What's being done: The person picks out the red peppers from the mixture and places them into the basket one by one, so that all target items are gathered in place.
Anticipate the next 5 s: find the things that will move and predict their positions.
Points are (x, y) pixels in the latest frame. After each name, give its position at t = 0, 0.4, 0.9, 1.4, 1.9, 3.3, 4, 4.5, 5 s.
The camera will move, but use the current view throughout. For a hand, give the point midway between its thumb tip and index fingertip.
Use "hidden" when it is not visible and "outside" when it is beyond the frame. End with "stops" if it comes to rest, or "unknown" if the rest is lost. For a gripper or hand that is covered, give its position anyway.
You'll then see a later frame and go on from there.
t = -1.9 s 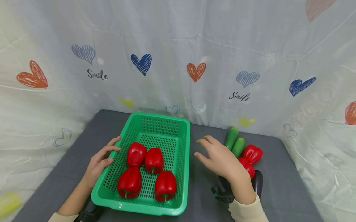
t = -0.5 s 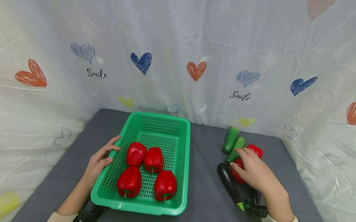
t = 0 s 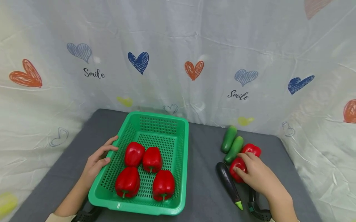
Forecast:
red bell pepper: (239, 170) (238, 169) (238, 168) (238, 168) (238, 168) (239, 163) (235, 158) (230, 154) (221, 147)
right hand: (234, 164) (233, 168) (232, 169) (232, 169) (232, 169) (235, 163) (230, 157) (226, 153) (217, 147)

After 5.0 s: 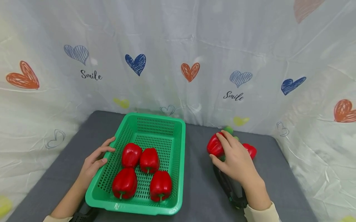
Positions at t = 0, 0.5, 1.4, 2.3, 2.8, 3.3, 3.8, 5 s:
red bell pepper: (217, 146) (211, 142) (199, 138) (188, 128) (182, 124) (173, 120) (168, 121) (153, 120)
right hand: (213, 147) (207, 143) (195, 138) (185, 127) (179, 123) (170, 120) (163, 119) (148, 118)

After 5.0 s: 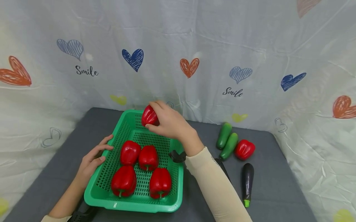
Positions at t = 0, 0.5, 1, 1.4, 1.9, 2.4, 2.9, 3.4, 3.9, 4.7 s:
red bell pepper: (151, 117) (144, 122) (142, 126) (141, 130) stops
right hand: (147, 116) (138, 121) (136, 125) (135, 130) (135, 131) (135, 131) (134, 133) (134, 131) (135, 130) (140, 124)

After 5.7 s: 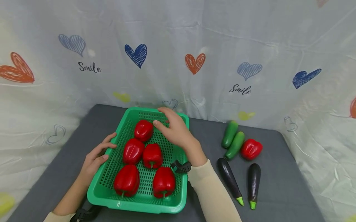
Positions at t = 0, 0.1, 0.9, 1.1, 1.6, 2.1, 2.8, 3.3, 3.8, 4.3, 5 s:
right hand: (154, 116) (155, 117) (167, 124) (171, 126) (177, 128) (185, 132) (200, 135) (209, 137) (223, 134) (233, 134) (243, 141)

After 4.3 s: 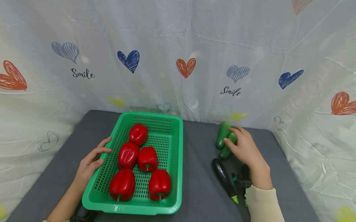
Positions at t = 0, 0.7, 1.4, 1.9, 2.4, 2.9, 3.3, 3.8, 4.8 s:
red bell pepper: (244, 148) (244, 148) (244, 148) (244, 148) (244, 147) (244, 148) (244, 145) (245, 141) (242, 134)
right hand: (226, 134) (236, 141) (239, 147) (240, 147) (241, 147) (241, 147) (241, 143) (242, 139) (240, 132)

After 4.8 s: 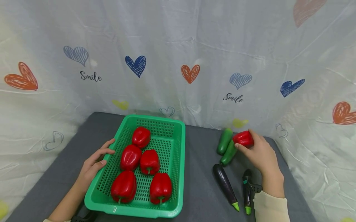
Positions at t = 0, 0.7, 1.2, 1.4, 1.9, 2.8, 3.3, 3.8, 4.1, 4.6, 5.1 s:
red bell pepper: (244, 139) (235, 136) (220, 133) (215, 130) (201, 125) (178, 122) (169, 121) (161, 124) (158, 129) (157, 134) (158, 138)
right hand: (241, 137) (233, 134) (218, 132) (212, 130) (197, 126) (174, 122) (165, 120) (156, 124) (152, 129) (152, 133) (152, 138)

